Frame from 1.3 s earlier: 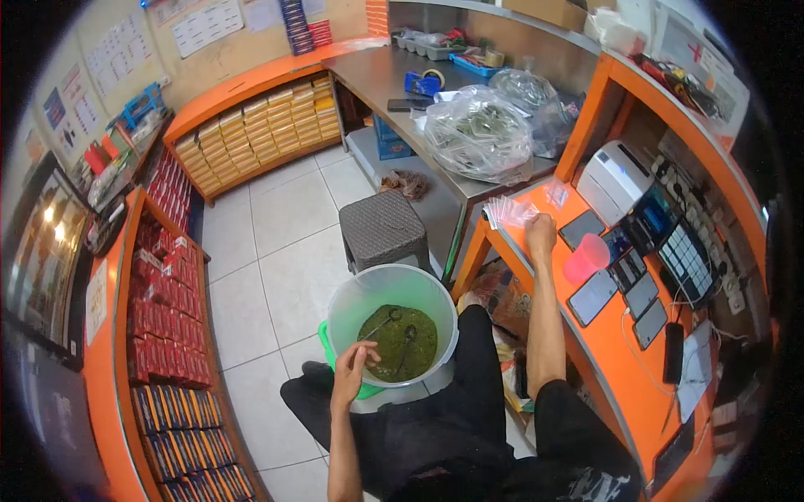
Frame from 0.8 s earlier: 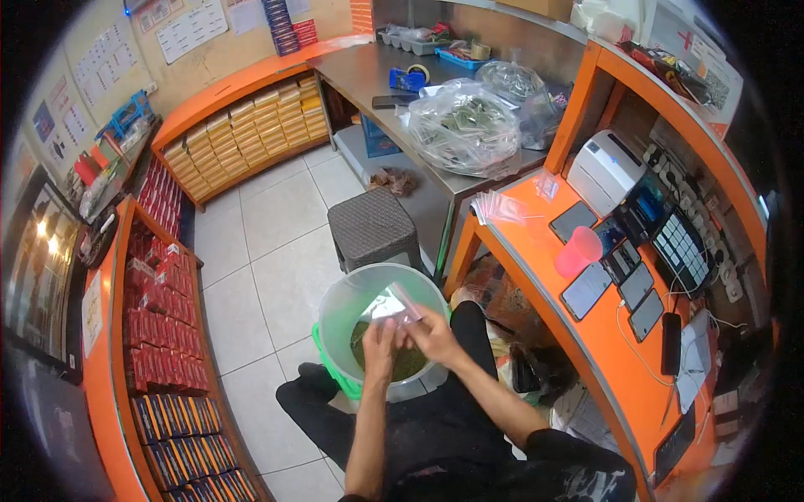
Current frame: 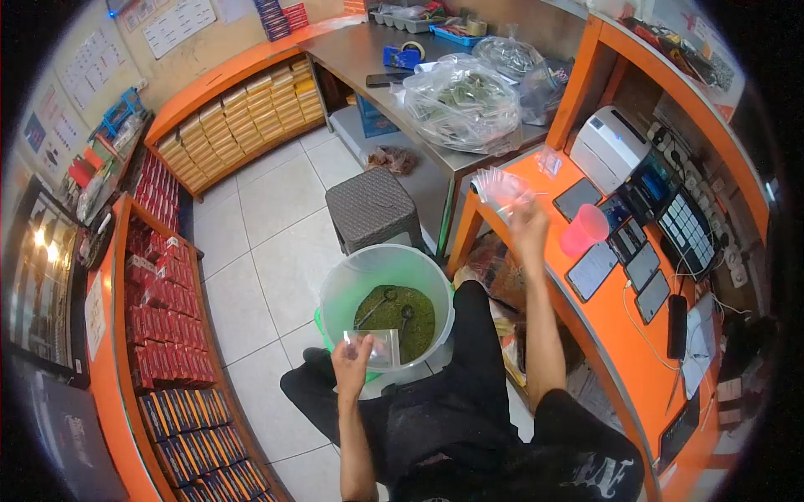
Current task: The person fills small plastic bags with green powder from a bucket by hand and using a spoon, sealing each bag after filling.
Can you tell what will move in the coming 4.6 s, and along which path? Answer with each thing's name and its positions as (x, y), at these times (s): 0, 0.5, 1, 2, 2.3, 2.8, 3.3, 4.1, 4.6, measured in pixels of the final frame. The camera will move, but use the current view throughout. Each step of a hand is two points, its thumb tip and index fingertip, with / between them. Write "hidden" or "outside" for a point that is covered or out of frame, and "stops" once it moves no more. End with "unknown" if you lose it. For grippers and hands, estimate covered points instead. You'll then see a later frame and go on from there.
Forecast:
small clear zip bag: (376, 348) (378, 338) (381, 342) (380, 376) (377, 391) (361, 372) (326, 373) (325, 369) (321, 374)
metal measuring spoon: (404, 320) (404, 320) (404, 320) (404, 320) (404, 320) (404, 320) (404, 320) (382, 339) (391, 327)
left hand: (368, 338)/(366, 346) (372, 328)/(364, 329) (391, 350)/(380, 346) (377, 374)/(367, 373) (370, 389)/(372, 379) (365, 383)/(364, 361) (338, 368)/(328, 363) stops
right hand: (515, 205)/(517, 194) (393, 334)/(391, 332) (387, 354)/(392, 348) (393, 378)/(395, 369) (393, 398)/(387, 399) (377, 389)/(362, 383) (342, 332)/(336, 332) (384, 341)/(385, 337) (387, 309)/(394, 313)

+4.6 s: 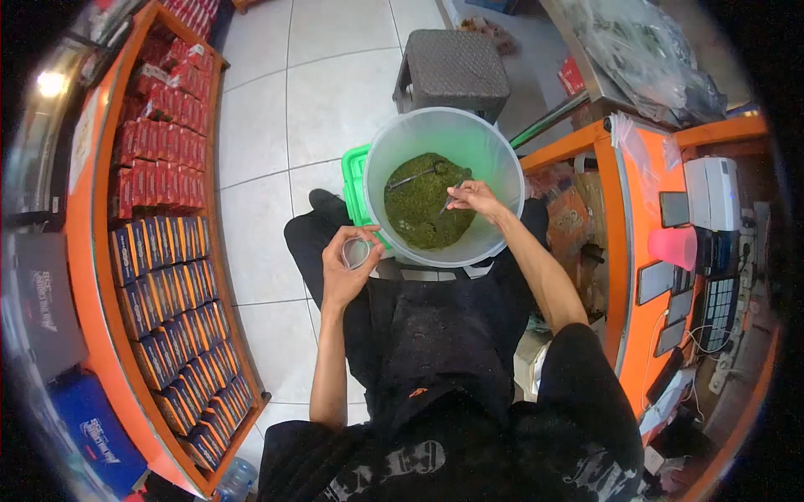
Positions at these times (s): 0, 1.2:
small clear zip bag: (356, 252) (439, 206)
metal measuring spoon: (441, 211) (457, 213)
left hand: (380, 244)/(369, 239) (453, 212)/(446, 197)
right hand: (448, 189)/(453, 197) (473, 217)/(470, 213)

